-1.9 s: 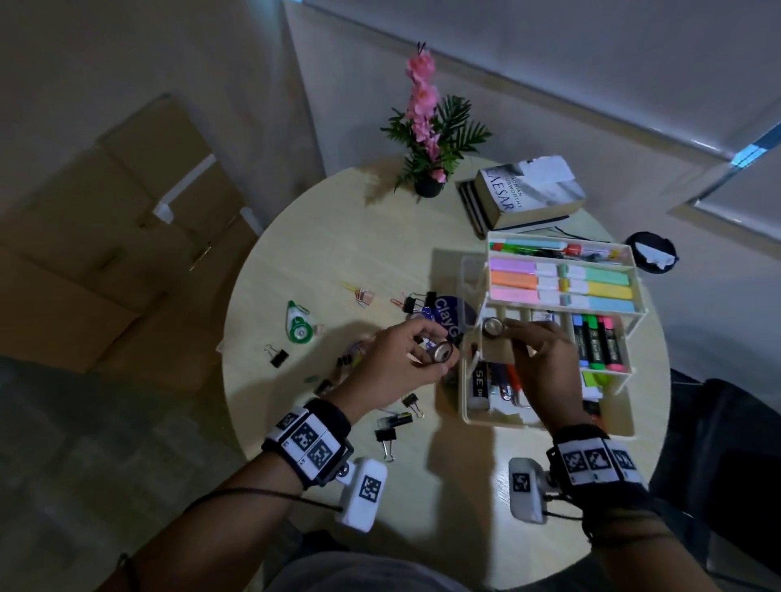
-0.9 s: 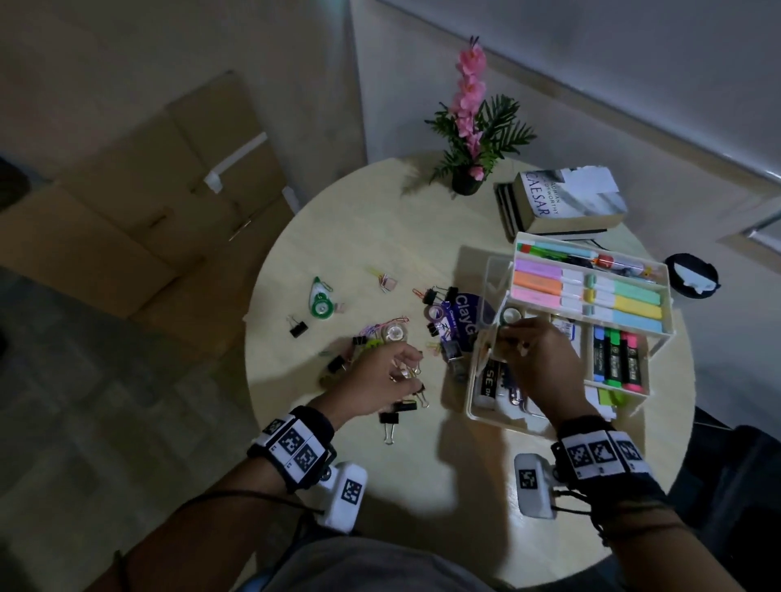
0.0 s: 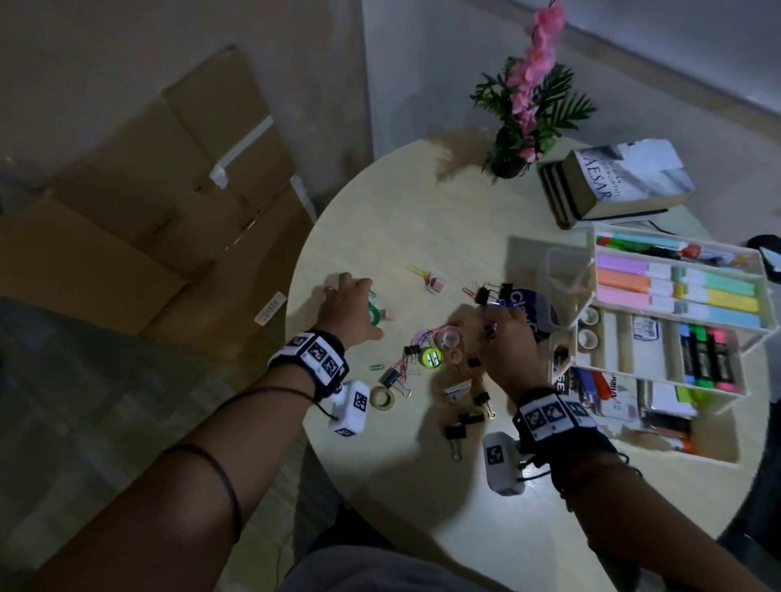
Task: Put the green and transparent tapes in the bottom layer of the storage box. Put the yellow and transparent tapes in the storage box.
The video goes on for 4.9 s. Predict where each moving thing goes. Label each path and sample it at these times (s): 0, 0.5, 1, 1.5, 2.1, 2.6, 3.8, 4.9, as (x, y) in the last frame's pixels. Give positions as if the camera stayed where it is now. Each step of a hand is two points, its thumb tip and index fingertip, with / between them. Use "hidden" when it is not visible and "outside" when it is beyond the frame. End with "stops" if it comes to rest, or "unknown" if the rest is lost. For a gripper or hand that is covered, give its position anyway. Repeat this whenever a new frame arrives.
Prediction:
small purple tape roll: (491, 326) (503, 306) (602, 352) (595, 352) (588, 352) stops
green correction tape dispenser: (372, 310) (377, 315) (480, 325) (553, 361) (651, 447) (669, 420) (621, 405) (621, 405)
left hand: (381, 337)/(369, 289) (384, 336)/(374, 289) (495, 347)/(482, 303) (577, 385)/(557, 335) (673, 479)/(659, 425) (679, 468)/(663, 407) (430, 432)/(432, 420) (415, 374)/(427, 357)
right hand: (488, 334)/(486, 317) (493, 327)/(488, 321) (612, 362)/(609, 360) (599, 360)/(588, 356) (677, 435)/(675, 442) (677, 422)/(678, 425) (557, 415)/(571, 426) (442, 343)/(466, 331)

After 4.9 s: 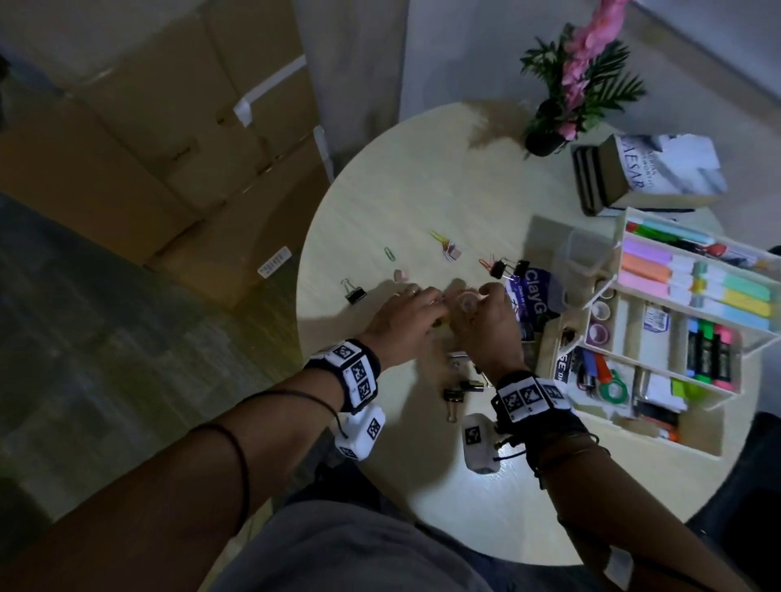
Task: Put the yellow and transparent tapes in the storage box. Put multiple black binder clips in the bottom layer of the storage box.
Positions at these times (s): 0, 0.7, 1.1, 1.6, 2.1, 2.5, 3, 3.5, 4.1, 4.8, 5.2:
transparent tape dispenser: (467, 303) (585, 372) (684, 427) (690, 416) (662, 394) (645, 390) (637, 387) (631, 378) stops
round neon yellow tape: (437, 322) (451, 311) (623, 336) (665, 350) (683, 361) (679, 359) (659, 339) (651, 338) stops
yellowish clear tape roll: (386, 353) (386, 353) (386, 353) (386, 353) (386, 353) (386, 353) (386, 353) (386, 353) (385, 354) (386, 354) (437, 350)
small silver-white stapler: (458, 360) (458, 360) (458, 360) (458, 360) (458, 360) (458, 360) (458, 360) (460, 357) (462, 354) (466, 352) (512, 345)
left hand: (423, 334)/(437, 319) (447, 324)/(442, 323) (618, 356)/(614, 346) (674, 360)/(657, 352) (655, 354)/(657, 368) (648, 396)/(668, 370) (652, 380)/(651, 347) (539, 380)/(545, 349) (379, 354)/(384, 337) (396, 366)/(383, 351) (444, 369)/(433, 350)
right hand: (453, 308)/(479, 300) (589, 371)/(606, 354) (698, 429)/(688, 427) (701, 417)/(697, 410) (668, 389)/(677, 389) (667, 384)/(667, 379) (650, 383)/(652, 387) (650, 410)/(648, 418) (454, 361)/(476, 339) (460, 368)/(459, 357) (490, 351)/(509, 339)

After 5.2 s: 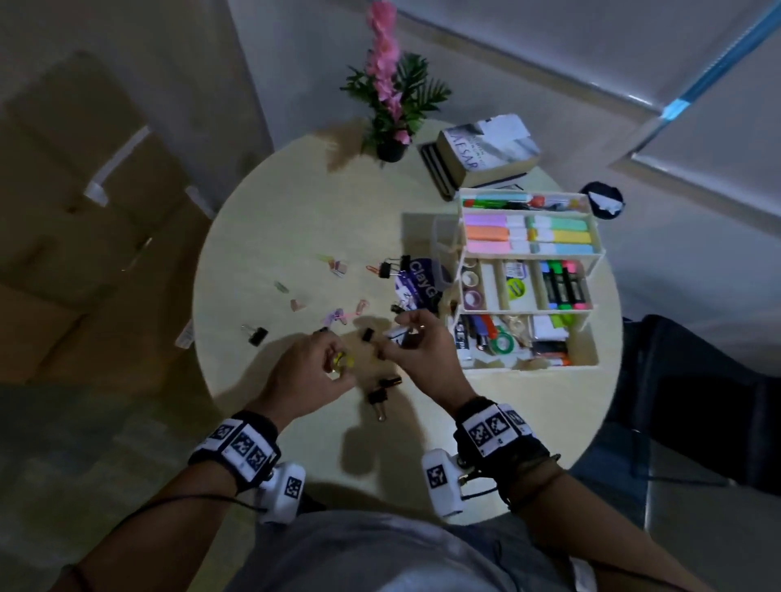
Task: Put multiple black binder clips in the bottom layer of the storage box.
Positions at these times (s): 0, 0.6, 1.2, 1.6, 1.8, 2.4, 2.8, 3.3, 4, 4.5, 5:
yellowish clear tape roll: (340, 361) (438, 348) (441, 344) (446, 344) (455, 336) (475, 296) stops
small silver-white stapler: (404, 333) (545, 326) (465, 357) (466, 359) stops
small dark rectangular case: (423, 330) (423, 330) (423, 330) (423, 330) (423, 330) (423, 330) (423, 330) (423, 330) (423, 330) (414, 338) (406, 345)
left hand: (350, 376)/(337, 363) (444, 362)/(445, 345) (454, 354)/(448, 335) (458, 356)/(451, 337) (467, 348)/(460, 329) (487, 302)/(476, 283) (481, 315)/(466, 286) (333, 375)/(331, 355) (362, 403)/(371, 378) (341, 374)/(346, 358) (329, 315)/(334, 302)
right hand: (384, 345)/(397, 329) (536, 328)/(533, 320) (477, 359)/(460, 355) (482, 355)/(471, 356) (483, 353)/(474, 358) (508, 355)/(508, 359) (518, 360)/(514, 361) (418, 356)/(409, 344) (372, 399)/(365, 391) (418, 337)/(414, 318) (392, 356)/(404, 350)

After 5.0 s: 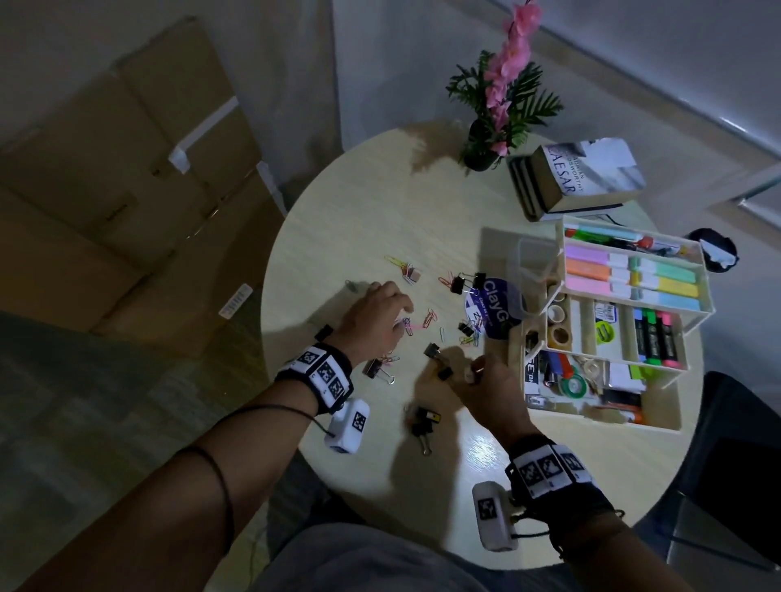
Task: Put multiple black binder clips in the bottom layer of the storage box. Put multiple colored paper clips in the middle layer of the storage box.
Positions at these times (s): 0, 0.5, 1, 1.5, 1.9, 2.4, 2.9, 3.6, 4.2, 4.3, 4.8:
small dark rectangular case: (477, 372) (496, 407) (470, 387) (493, 375) (602, 361) (654, 346) (628, 330) (627, 323) stops
small pink eraser: (411, 275) (411, 275) (411, 275) (437, 286) (464, 298) hidden hidden (664, 362) (650, 360) (647, 360) (635, 359)
left hand: (400, 326)/(407, 312) (467, 316)/(490, 288) (423, 307)/(440, 297) (416, 277)/(422, 275) (476, 299)/(476, 292) (547, 358)/(550, 350) (571, 385)/(570, 375) (649, 370)/(643, 348) (555, 364)/(558, 350) (531, 357)/(534, 347) (360, 380)/(364, 377)
right hand: (458, 379)/(472, 375) (492, 407)/(491, 409) (470, 382)/(470, 382) (501, 383)/(498, 373) (613, 368)/(613, 367) (637, 346)/(642, 336) (632, 344)/(627, 327) (651, 368)/(652, 354) (624, 351)/(618, 348) (624, 350)/(619, 347) (440, 352)/(443, 356)

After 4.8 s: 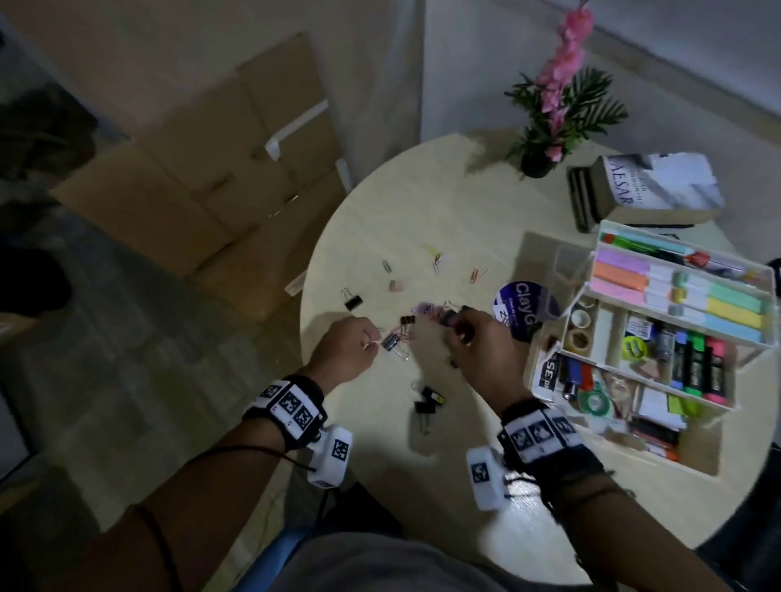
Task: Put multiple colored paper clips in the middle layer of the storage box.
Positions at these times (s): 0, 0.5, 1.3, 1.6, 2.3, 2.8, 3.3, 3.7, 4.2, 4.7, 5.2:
small pink eraser: (395, 286) (426, 293) (493, 310) (643, 349) hidden hidden hidden hidden hidden hidden (629, 364)
black binder clip: (353, 302) (353, 302) (379, 300) (452, 319) (564, 368) (588, 411) (613, 417) (610, 429) (613, 429) hidden hidden
left hand: (374, 346)/(379, 344) (343, 345)/(354, 332) (380, 314)/(377, 303) (450, 331)/(450, 318) (568, 385)/(566, 361) (597, 428)/(586, 404) (619, 427)/(614, 412) (606, 416)/(613, 420) (611, 416)/(608, 422) (501, 389)/(507, 390) (367, 349)/(398, 337)
right hand: (449, 331)/(451, 335) (400, 297)/(387, 292) (488, 321)/(494, 306) (636, 354)/(643, 345) (631, 366)/(632, 359) (636, 367)/(634, 365) (645, 376)/(637, 373) (639, 370)/(629, 371) (632, 365)/(629, 362) (557, 369)/(555, 368) (451, 372)/(459, 357)

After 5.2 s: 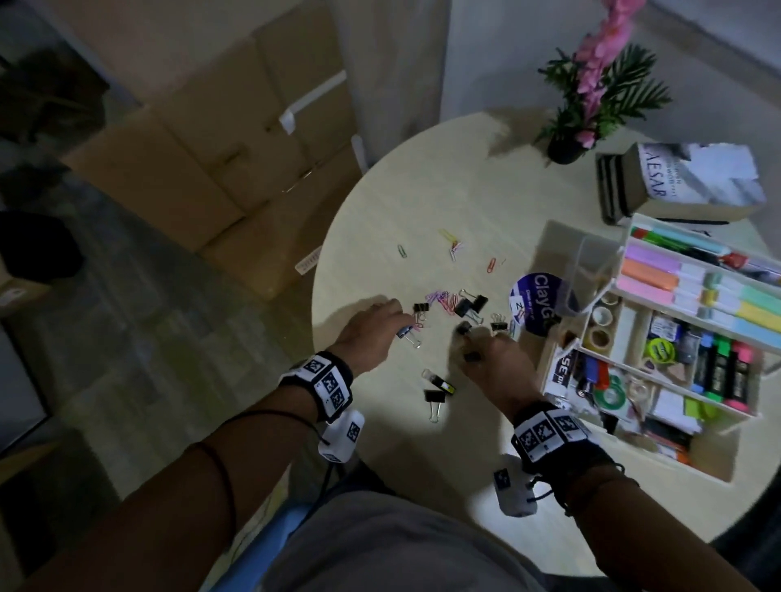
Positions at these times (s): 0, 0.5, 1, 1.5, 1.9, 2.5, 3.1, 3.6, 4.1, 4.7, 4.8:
bluish-black binder clip: (404, 331) (398, 335) (508, 356) (614, 411) hidden hidden hidden hidden hidden hidden hidden
black binder clip with gold handles: (471, 356) (481, 363) (617, 423) (634, 427) hidden hidden hidden hidden hidden hidden hidden
large black binder clip: (434, 397) (434, 397) (434, 397) (434, 397) (434, 397) (434, 397) (440, 389) (445, 383) (476, 388) (631, 425) (624, 428)
black and yellow clip: (442, 385) (442, 385) (442, 385) (442, 385) (442, 385) (444, 385) (454, 383) (501, 409) (651, 426) (669, 445) (669, 446)
left hand: (379, 335)/(410, 324) (396, 344)/(404, 328) (512, 370)/(512, 360) (628, 427)/(628, 414) (613, 428)/(614, 421) (414, 380)/(416, 365) (449, 394)/(440, 374) (434, 385)/(459, 369) (474, 401)/(474, 393) (650, 443)/(637, 427) (638, 442)/(619, 432)
right hand: (463, 362)/(472, 348) (473, 373)/(474, 362) (628, 423)/(636, 415) (628, 435)/(639, 429) (651, 436)/(647, 425) (468, 409)/(440, 366) (462, 395)/(450, 363) (505, 424)/(493, 396) (655, 438)/(641, 416) (683, 455)/(658, 442) (693, 459)/(661, 440)

